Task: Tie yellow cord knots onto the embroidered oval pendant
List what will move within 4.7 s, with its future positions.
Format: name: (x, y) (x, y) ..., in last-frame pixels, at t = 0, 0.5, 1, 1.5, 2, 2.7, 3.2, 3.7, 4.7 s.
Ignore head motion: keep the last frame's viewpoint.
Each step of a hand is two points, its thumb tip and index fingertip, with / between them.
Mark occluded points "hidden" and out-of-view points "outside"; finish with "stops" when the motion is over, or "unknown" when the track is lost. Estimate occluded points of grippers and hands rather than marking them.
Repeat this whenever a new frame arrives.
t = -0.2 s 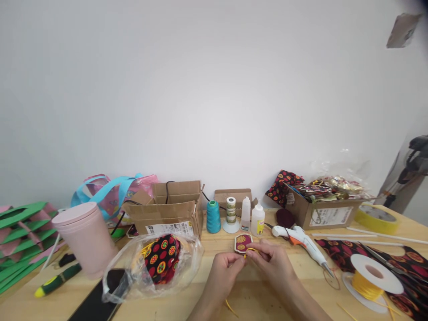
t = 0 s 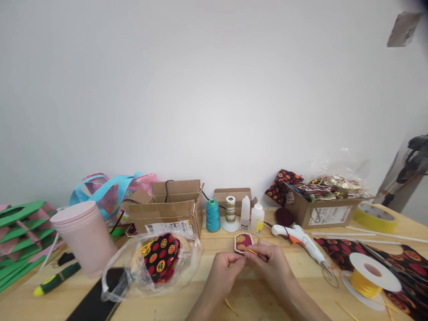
left hand: (248, 255)/(255, 263) (248, 258)/(252, 269) (248, 253)/(251, 272) (246, 255)/(249, 268) (251, 263)/(260, 267) (249, 261)/(254, 269) (248, 258)/(253, 272) (249, 259)/(253, 268) (249, 263)/(256, 264)

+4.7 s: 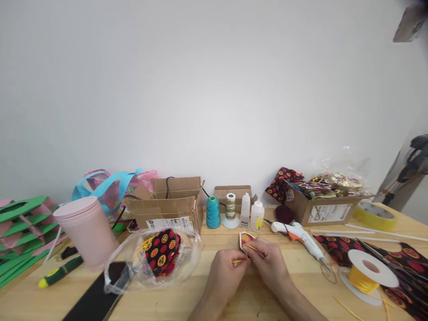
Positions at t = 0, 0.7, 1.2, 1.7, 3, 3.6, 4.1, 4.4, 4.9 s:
length of yellow cord: (246, 256) (246, 251) (246, 252) (248, 250) (242, 250) (242, 249) (243, 250) (241, 249) (244, 256)
left hand: (249, 258)/(256, 260) (245, 251)/(250, 256) (245, 251)/(248, 256) (247, 252)/(250, 257) (242, 245)/(244, 251) (245, 249)/(247, 251) (244, 248)/(245, 250) (245, 250)/(242, 245) (248, 255)/(242, 246)
right hand: (246, 246)/(244, 256) (248, 242)/(246, 245) (255, 235)/(256, 248) (256, 238)/(250, 243) (246, 255)/(243, 264) (249, 252)/(245, 254) (251, 253)/(246, 255) (251, 253)/(245, 254) (251, 247)/(251, 256)

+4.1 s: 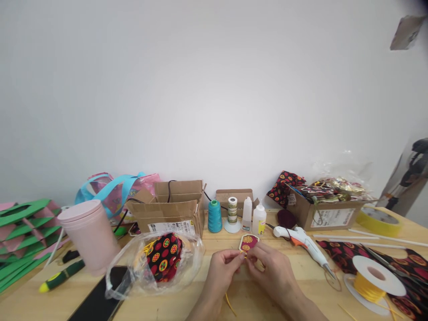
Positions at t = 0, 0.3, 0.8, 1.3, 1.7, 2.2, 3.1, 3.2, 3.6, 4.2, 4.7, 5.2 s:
length of yellow cord: (245, 255) (243, 254) (247, 261) (254, 263) (249, 262) (248, 261) (246, 254) (246, 255) (245, 256) (248, 255) stops
left hand: (247, 253)/(247, 255) (247, 255)/(244, 249) (250, 260)/(244, 251) (248, 258)/(242, 251) (250, 261)/(246, 254) (246, 258)/(245, 260) (244, 250)/(247, 258) (245, 252)/(246, 260) (246, 253)/(245, 262) (252, 254)/(253, 263) (248, 257)/(251, 268) (253, 259)/(253, 278)

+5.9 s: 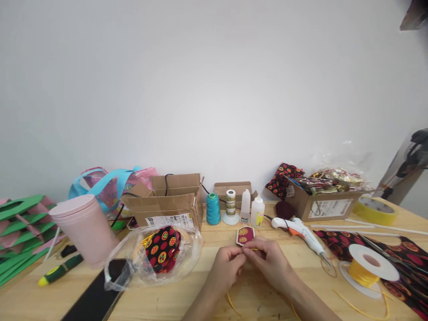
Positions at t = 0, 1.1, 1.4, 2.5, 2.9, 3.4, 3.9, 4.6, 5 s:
left hand: (249, 251)/(253, 262) (247, 252)/(242, 268) (246, 249)/(252, 260) (249, 252)/(244, 271) (249, 252)/(247, 273) (247, 248)/(250, 255) (248, 249)/(251, 257) (246, 244)/(249, 252) (249, 251)/(250, 257)
right hand: (246, 247)/(242, 253) (246, 245)/(247, 255) (249, 240)/(252, 258) (249, 244)/(245, 250) (249, 242)/(247, 248) (253, 234)/(252, 247) (245, 248)/(243, 250) (247, 242)/(245, 254) (250, 249)/(249, 252)

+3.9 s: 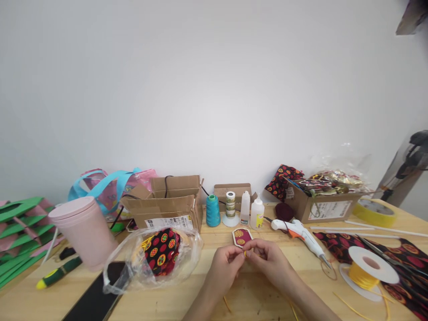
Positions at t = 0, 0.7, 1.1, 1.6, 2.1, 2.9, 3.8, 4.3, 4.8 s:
length of yellow cord: (245, 253) (245, 246) (248, 248) (250, 245) (247, 246) (248, 256) (264, 279) (265, 281) (257, 259)
left hand: (247, 251)/(250, 260) (245, 247)/(248, 255) (248, 254)/(250, 260) (249, 250)/(248, 254) (244, 248)/(246, 251) (246, 249)/(247, 255) stops
right hand: (245, 251)/(242, 253) (246, 244)/(244, 256) (249, 252)/(248, 254) (248, 246)/(251, 251) (248, 249)/(247, 254) (255, 273)/(255, 276) unknown

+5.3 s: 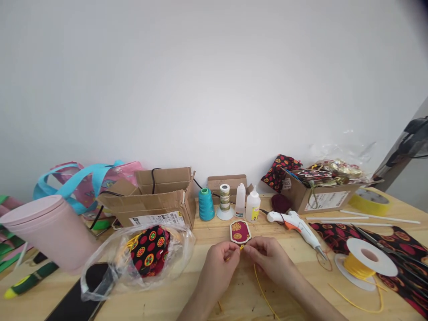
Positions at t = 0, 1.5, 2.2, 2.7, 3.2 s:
left hand: (241, 248)/(243, 255) (240, 248)/(245, 250) (241, 246)/(244, 259) (246, 251)/(251, 266) (245, 245)/(247, 263)
right hand: (243, 246)/(244, 257) (246, 255)/(241, 263) (243, 256)/(238, 264) (242, 249)/(242, 264) (244, 249)/(241, 254)

